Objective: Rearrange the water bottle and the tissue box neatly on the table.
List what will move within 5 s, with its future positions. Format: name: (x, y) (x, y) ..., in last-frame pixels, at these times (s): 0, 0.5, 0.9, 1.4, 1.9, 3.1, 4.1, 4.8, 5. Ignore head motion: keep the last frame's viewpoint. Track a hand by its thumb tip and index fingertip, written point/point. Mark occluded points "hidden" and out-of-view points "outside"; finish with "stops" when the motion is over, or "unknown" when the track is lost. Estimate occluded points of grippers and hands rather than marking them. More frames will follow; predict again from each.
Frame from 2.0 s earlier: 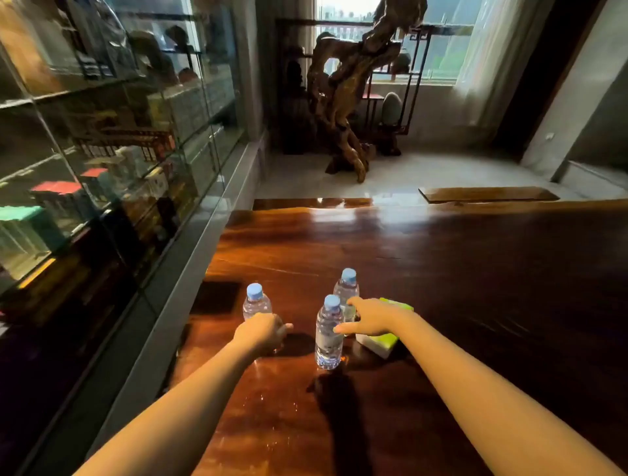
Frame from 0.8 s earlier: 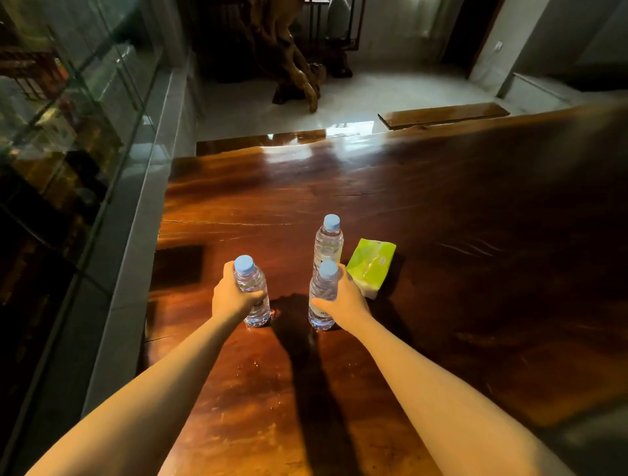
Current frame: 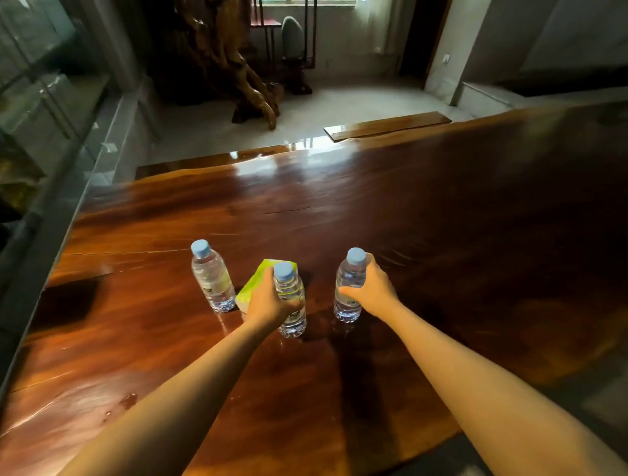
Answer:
clear water bottle with blue cap: (289, 300) (337, 282) stops
clear water bottle with blue cap: (350, 286) (392, 271) stops
clear water bottle with blue cap: (213, 277) (213, 277) (213, 277) (213, 277) (213, 277) (252, 306) (376, 315) (370, 318) (370, 318)
green tissue pack: (261, 283) (261, 283) (261, 283) (261, 283) (261, 283) (313, 344) (413, 332) (417, 336) (417, 336)
left hand: (302, 302)/(287, 278) (351, 285)/(330, 260) (355, 279)/(335, 256) (300, 309)/(281, 296) (223, 295)/(183, 277) (268, 315)/(251, 287) (395, 331)/(372, 290) (249, 354)/(241, 340) (149, 371)/(141, 356)
right hand: (339, 289)/(353, 257) (381, 274)/(395, 247) (383, 275)/(400, 251) (351, 333)/(358, 322) (259, 297)/(287, 292) (339, 328)/(335, 333) (413, 319)/(429, 301) (297, 372)/(310, 346) (205, 374)/(228, 347)

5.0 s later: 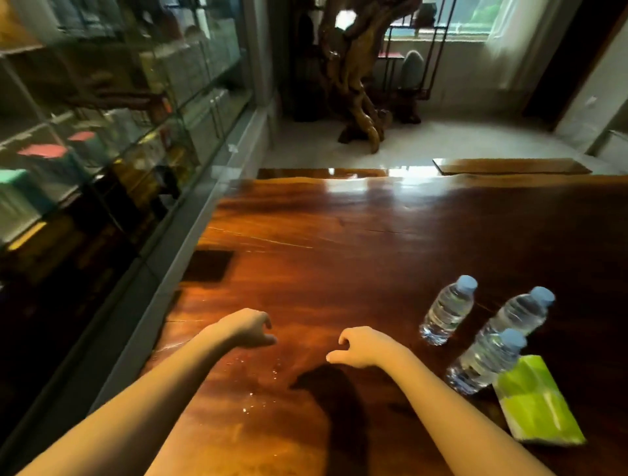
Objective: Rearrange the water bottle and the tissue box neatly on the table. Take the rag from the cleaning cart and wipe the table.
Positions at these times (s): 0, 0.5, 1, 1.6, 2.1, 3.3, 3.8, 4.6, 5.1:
left hand: (278, 338)/(270, 324) (97, 369)/(88, 362) outside unknown
right hand: (325, 357)/(340, 341) (129, 356)/(166, 344) outside unknown

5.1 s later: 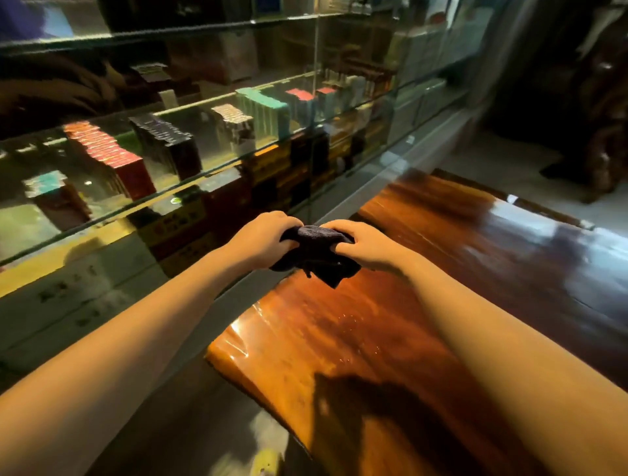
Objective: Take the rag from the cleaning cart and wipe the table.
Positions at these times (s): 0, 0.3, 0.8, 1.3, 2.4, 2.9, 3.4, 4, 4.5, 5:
dark gray rag: (317, 252) (391, 270) (446, 314) (417, 337) (425, 313) (359, 268) (351, 274) (453, 350) (437, 371) (362, 321)
left hand: (296, 239)/(304, 229) (381, 241)/(391, 236) (388, 261)/(388, 247) (324, 306)/(325, 290) (324, 306)/(326, 289) (325, 307)/(326, 289) (323, 308)/(325, 289) (322, 309)/(324, 290) (317, 318)/(321, 298) (300, 332)/(301, 307)
right hand: (336, 247)/(317, 233) (387, 255)/(386, 238) (460, 300)/(462, 302) (417, 339)/(435, 333) (412, 297)/(429, 290) (344, 260)/(354, 249) (338, 271)/(344, 258) (441, 339)/(453, 327) (423, 349)/(445, 345) (348, 303)/(368, 297)

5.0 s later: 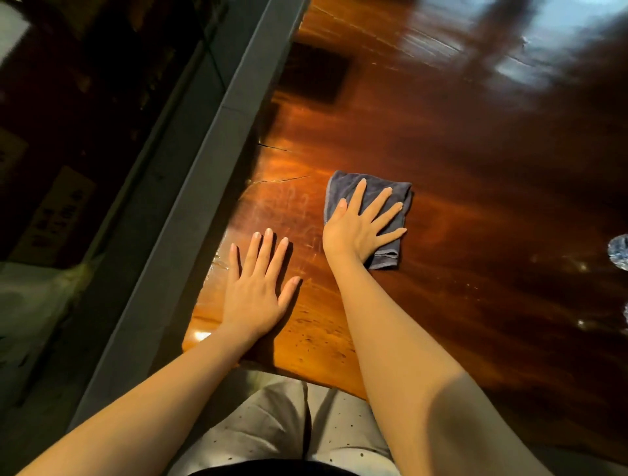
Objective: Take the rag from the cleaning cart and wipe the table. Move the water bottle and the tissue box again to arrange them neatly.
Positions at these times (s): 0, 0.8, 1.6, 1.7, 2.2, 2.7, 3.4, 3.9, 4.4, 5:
dark gray rag: (368, 219) (290, 246) (463, 283) (475, 297) (445, 321) (354, 299) (348, 309) (407, 327) (421, 343) (414, 344)
left hand: (298, 275)/(282, 237) (284, 310)/(255, 274) (284, 310)/(255, 274) (283, 310)/(255, 275) (285, 310)/(258, 275) (287, 311)/(257, 275) (290, 315)/(257, 277) (290, 314)/(259, 274) (316, 312)/(293, 269) outside
right hand: (341, 201)/(366, 181) (269, 271)/(262, 240) (454, 300)/(464, 268) (465, 309)/(480, 279) (427, 317)/(455, 297) (324, 302)/(347, 272) (326, 345)/(319, 308) (394, 363)/(385, 325) (431, 364)/(429, 322) outside

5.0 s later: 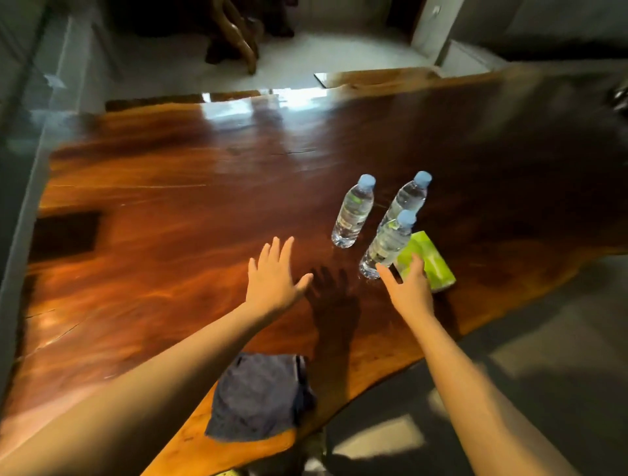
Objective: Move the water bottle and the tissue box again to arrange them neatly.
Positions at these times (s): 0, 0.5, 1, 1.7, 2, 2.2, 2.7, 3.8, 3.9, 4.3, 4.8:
clear water bottle with blue cap: (353, 212) (353, 212) (349, 216) (123, 265) (50, 290) (35, 297) (36, 292) (30, 297) stops
clear water bottle with blue cap: (406, 201) (406, 201) (406, 201) (406, 201) (406, 201) (406, 201) (406, 201) (406, 201) (406, 201) (406, 201) (392, 213)
clear water bottle with blue cap: (388, 245) (388, 245) (374, 246) (202, 257) (147, 269) (133, 271) (137, 271) (124, 273) stops
green tissue pack: (428, 261) (428, 261) (428, 261) (428, 261) (428, 261) (428, 261) (428, 261) (428, 261) (428, 261) (428, 261) (405, 267)
left hand: (310, 272)/(288, 235) (363, 220)/(335, 185) (368, 212)/(351, 193) (132, 255)/(99, 240) (57, 281)/(15, 264) (39, 289)/outside (42, 286)/(4, 268) (301, 259)/(295, 256) (331, 251)/(320, 240) (410, 220)/(390, 184) (422, 212)/(407, 189)
right hand: (379, 265)/(413, 253) (374, 246)/(404, 223) (364, 242)/(387, 222) (173, 267)/(190, 232) (110, 282)/(130, 243) (93, 286)/(116, 245) (98, 287)/(124, 245) (325, 265)/(333, 248) (356, 260)/(362, 244) (413, 255)/(429, 239) (400, 268)/(418, 243)

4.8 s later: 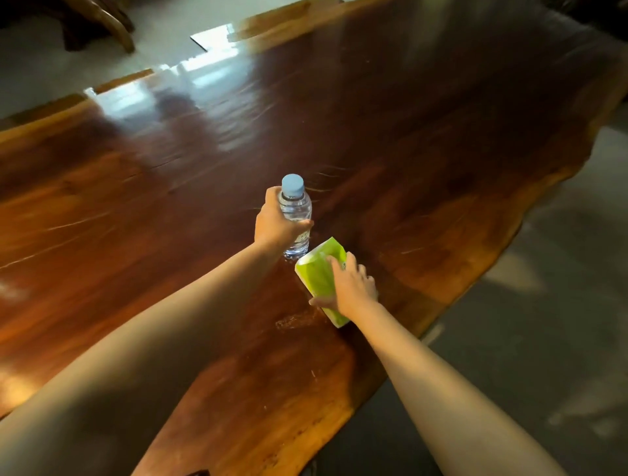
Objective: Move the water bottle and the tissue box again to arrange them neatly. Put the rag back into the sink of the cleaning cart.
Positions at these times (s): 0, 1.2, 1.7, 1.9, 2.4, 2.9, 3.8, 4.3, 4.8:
clear water bottle with blue cap: (294, 217) (36, 335) outside outside outside outside outside outside hidden
green tissue pack: (326, 280) (151, 317) (145, 319) (151, 314) (148, 313) (148, 313) (148, 313) (148, 313) hidden
left hand: (313, 223)/(288, 194) (23, 347)/outside outside outside outside outside outside outside outside
right hand: (310, 299)/(328, 253) (130, 320)/(133, 310) (125, 328)/(120, 327) (134, 327)/(130, 324) (131, 338)/(107, 313) outside outside outside outside

